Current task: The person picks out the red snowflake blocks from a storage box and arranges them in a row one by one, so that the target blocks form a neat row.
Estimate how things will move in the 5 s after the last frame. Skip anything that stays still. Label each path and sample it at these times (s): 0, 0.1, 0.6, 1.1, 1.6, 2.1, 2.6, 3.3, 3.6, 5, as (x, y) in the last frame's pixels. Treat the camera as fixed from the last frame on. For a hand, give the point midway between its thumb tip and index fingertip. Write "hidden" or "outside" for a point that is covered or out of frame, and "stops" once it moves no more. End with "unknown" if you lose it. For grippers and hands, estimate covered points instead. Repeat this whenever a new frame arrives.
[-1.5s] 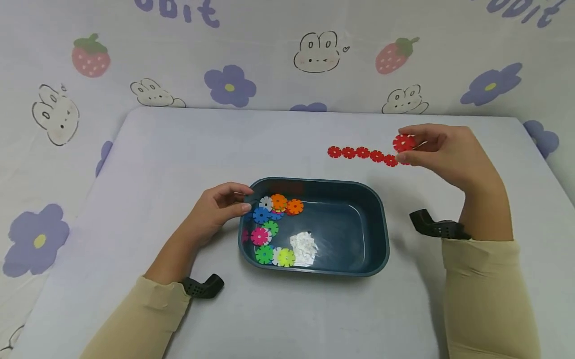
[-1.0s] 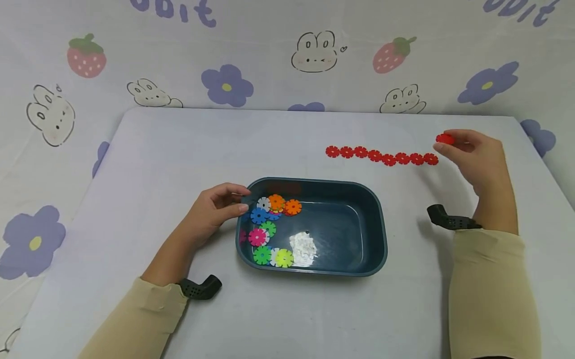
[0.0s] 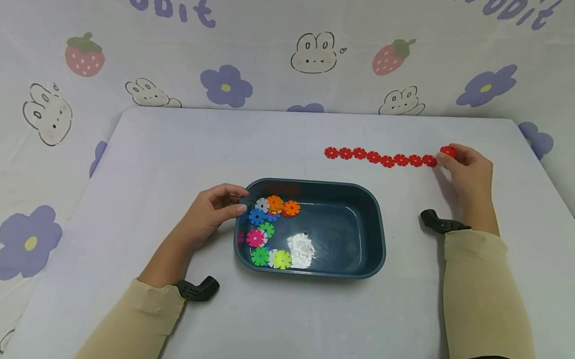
red snowflake block: hidden hidden hidden hidden hidden hidden hidden (287, 212) (289, 210) (359, 152)
right hand: (435, 149) (436, 149) (435, 154) (434, 155) (429, 149) (397, 127) (297, 192) (281, 211) (289, 213) (351, 159)

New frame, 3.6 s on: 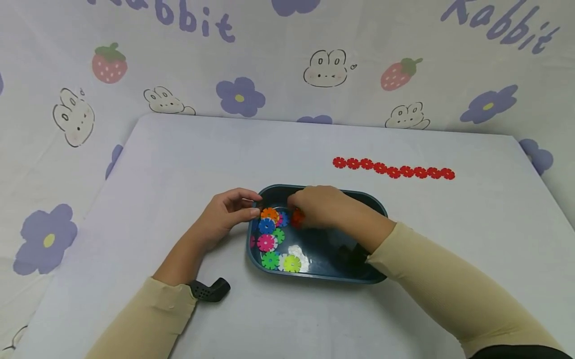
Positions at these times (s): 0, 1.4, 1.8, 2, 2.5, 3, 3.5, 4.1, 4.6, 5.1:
red snowflake block: (297, 216) (368, 161) (436, 158) (463, 164) (469, 176) (463, 174) stops
right hand: (297, 219) (360, 168) (420, 161) (444, 166) (452, 175) stops

